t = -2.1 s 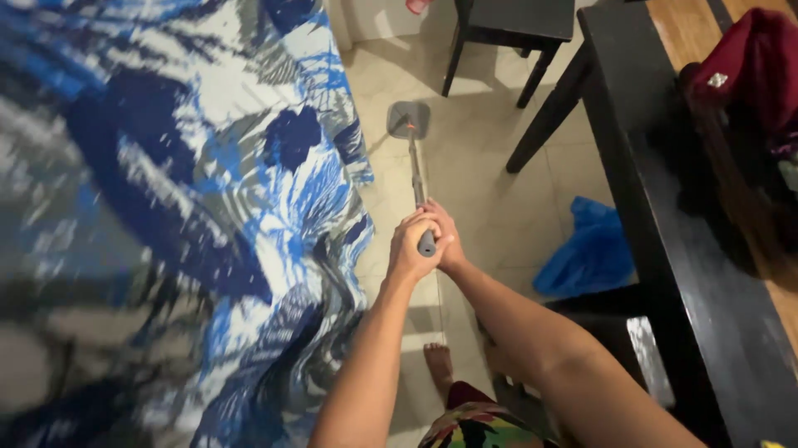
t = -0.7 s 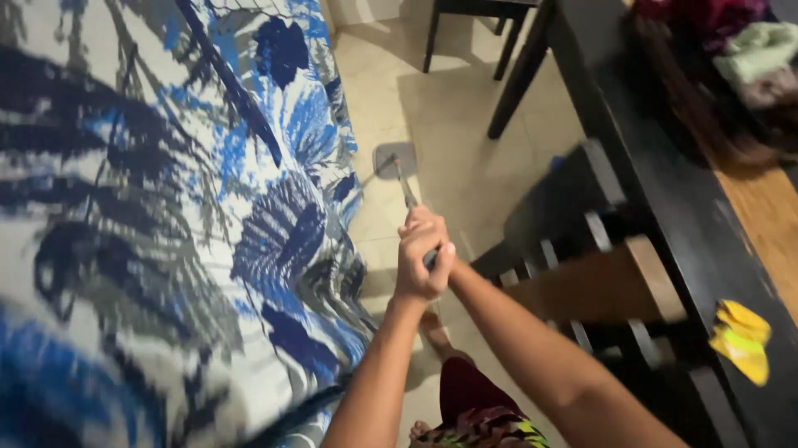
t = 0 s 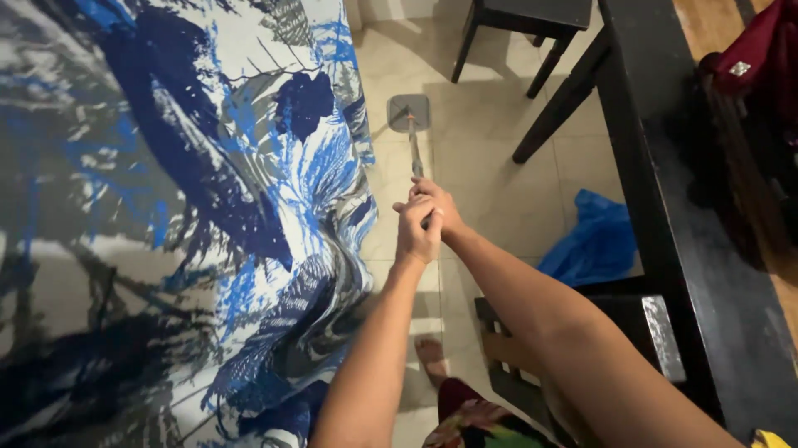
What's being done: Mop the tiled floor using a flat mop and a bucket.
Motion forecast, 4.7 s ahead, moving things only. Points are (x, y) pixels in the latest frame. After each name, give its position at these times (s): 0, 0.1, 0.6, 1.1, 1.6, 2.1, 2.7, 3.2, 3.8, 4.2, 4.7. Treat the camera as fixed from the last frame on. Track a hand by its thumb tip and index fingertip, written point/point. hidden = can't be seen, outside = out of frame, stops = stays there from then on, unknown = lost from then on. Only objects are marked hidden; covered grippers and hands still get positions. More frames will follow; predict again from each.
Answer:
gray flat mop with long handle: (416, 162) (415, 168) (425, 287) (434, 400) (429, 264) (431, 266) (447, 356) (456, 341) (436, 295) (435, 305) (438, 340)
left hand: (439, 210)/(435, 211) (441, 215)/(436, 217) (459, 337)/(463, 331) outside (459, 331)/(454, 333) (459, 325)/(454, 327) (512, 426)/(501, 432) outside (478, 362)/(472, 362) (480, 364)/(474, 366) (483, 397)/(484, 391)
right hand: (396, 210)/(413, 200) (396, 213)/(413, 205) (416, 303)/(424, 311) (418, 382)/(428, 391) (429, 287)/(428, 286) (421, 300)/(433, 298) (437, 347)/(455, 365) (448, 339)/(466, 356) (428, 340)/(441, 326) (423, 342)/(442, 333) (424, 364)/(440, 364)

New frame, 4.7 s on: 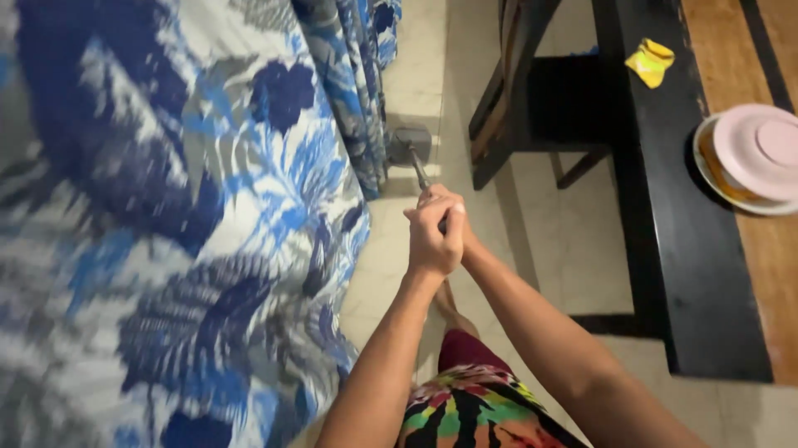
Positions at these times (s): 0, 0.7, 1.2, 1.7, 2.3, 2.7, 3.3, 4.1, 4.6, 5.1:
gray flat mop with long handle: (421, 178) (432, 202) (423, 137) (424, 137) (430, 250) (429, 264) (432, 160) (431, 291) (453, 357) (418, 229)
left hand: (459, 209)/(462, 210) (481, 242)/(468, 251) (456, 188)/(450, 193) (453, 177)/(448, 185) (469, 283)/(472, 282) (466, 325)/(465, 326) (462, 205)/(455, 210) (486, 356)/(481, 354) outside (461, 289)/(455, 290)
right hand: (411, 213)/(426, 212) (417, 227)/(441, 239) (414, 188)/(426, 179) (408, 178)/(426, 177) (417, 264)/(430, 276) (412, 277)/(433, 286) (416, 208)/(433, 202) (410, 303)/(435, 313) (437, 336)/(455, 357) (409, 273)/(426, 271)

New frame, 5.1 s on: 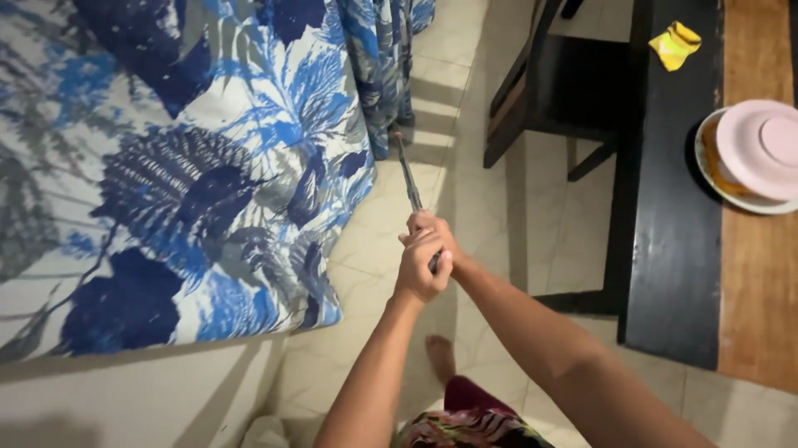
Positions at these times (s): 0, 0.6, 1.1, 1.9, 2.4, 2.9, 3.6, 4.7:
gray flat mop with long handle: (413, 193) (417, 196) (462, 357) (425, 308) (432, 395) outside (498, 418) outside
left hand: (447, 253)/(441, 254) (455, 255)/(450, 261) (537, 430)/(525, 429) (480, 366)/(470, 366) outside outside outside outside
right hand: (402, 238)/(418, 237) (402, 240)/(425, 237) (449, 366)/(472, 378) (418, 347)/(436, 338) (416, 415)/(444, 408) outside (476, 431)/(491, 426) outside

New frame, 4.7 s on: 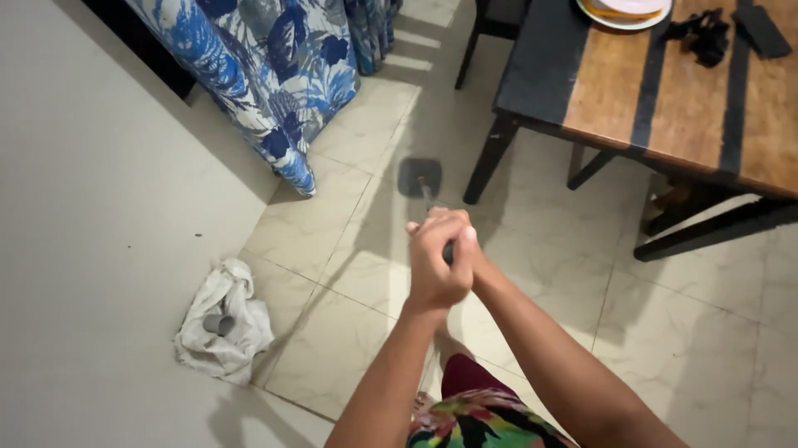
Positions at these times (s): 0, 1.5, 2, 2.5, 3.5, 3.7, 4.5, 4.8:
gray flat mop with long handle: (429, 202) (448, 168) (416, 307) (420, 370) (389, 287) (400, 344) outside (413, 374)
left hand: (468, 229)/(467, 235) (492, 209)/(490, 214) (481, 359)/(477, 359) outside (458, 328)/(454, 327) (473, 385)/(470, 387) outside (490, 437)/(483, 436)
right hand: (409, 225)/(432, 235) (437, 213)/(453, 206) (405, 325)/(428, 333) (425, 350)/(437, 362) (397, 318)/(412, 312) (405, 372)/(421, 368) outside (422, 393)/(440, 386)

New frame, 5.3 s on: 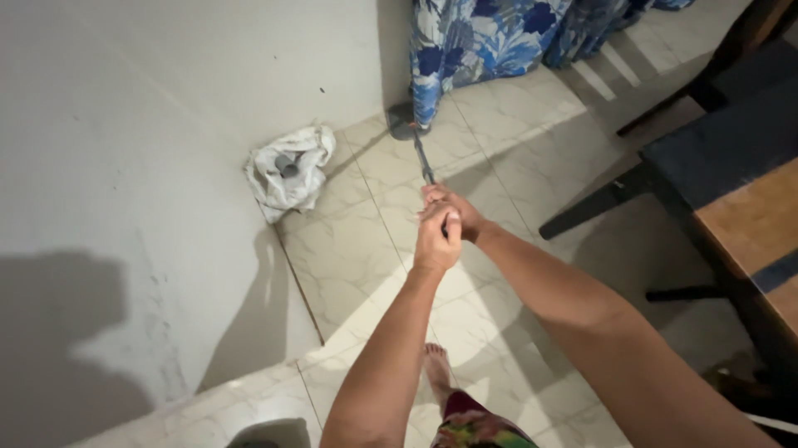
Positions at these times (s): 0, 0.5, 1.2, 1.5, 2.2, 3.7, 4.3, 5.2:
gray flat mop with long handle: (426, 171) (400, 226) (367, 304) (379, 215) (369, 150) (358, 220) (339, 237) (283, 400)
left hand: (454, 216)/(456, 217) (430, 285)/(428, 285) (403, 400)/(396, 402) (418, 277)/(414, 279) (400, 183)/(401, 182) (397, 256)/(397, 253) (374, 272)/(377, 267) outside
right hand: (422, 222)/(425, 214) (397, 271)/(404, 261) (371, 314)/(383, 326) (382, 247)/(389, 254) (367, 198)/(372, 188) (370, 245)/(368, 237) (340, 266)/(346, 259) (301, 389)/(309, 391)

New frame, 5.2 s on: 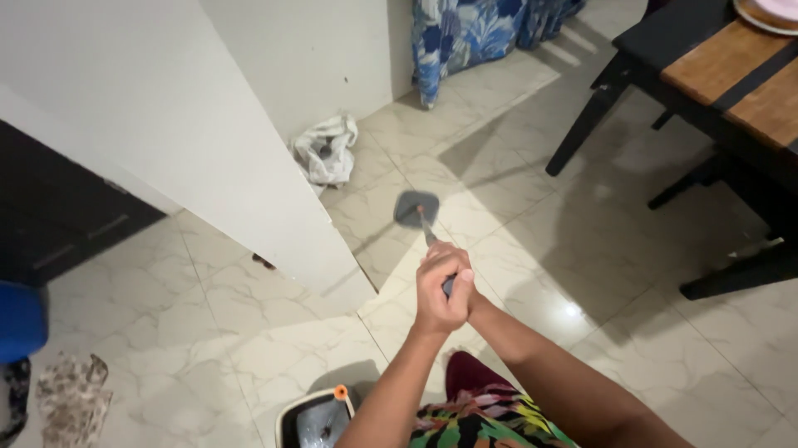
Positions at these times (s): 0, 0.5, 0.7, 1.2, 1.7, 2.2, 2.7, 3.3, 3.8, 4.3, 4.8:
gray flat mop with long handle: (429, 233) (424, 198) (427, 191) (440, 213) (459, 282) (472, 257) (476, 245) (452, 268) (406, 269) (422, 270) (472, 242)
left hand: (470, 271)/(463, 278) (453, 243)/(451, 248) (461, 232)/(459, 237) (478, 243)/(478, 248) (522, 337)/(506, 343) (505, 318)/(497, 321) (516, 306)/(508, 309) (497, 332)/(487, 334) (419, 327)/(415, 330) (416, 330)/(412, 332) (466, 292)/(459, 291)
right hand: (426, 259)/(431, 264) (424, 249)/(426, 235) (426, 243)/(436, 231) (431, 237)/(441, 245) (458, 291)/(465, 311) (457, 290)/(470, 293) (459, 282)/(475, 288) (442, 291)/(451, 309) (395, 290)/(401, 305) (402, 288)/(409, 304) (448, 273)/(452, 274)

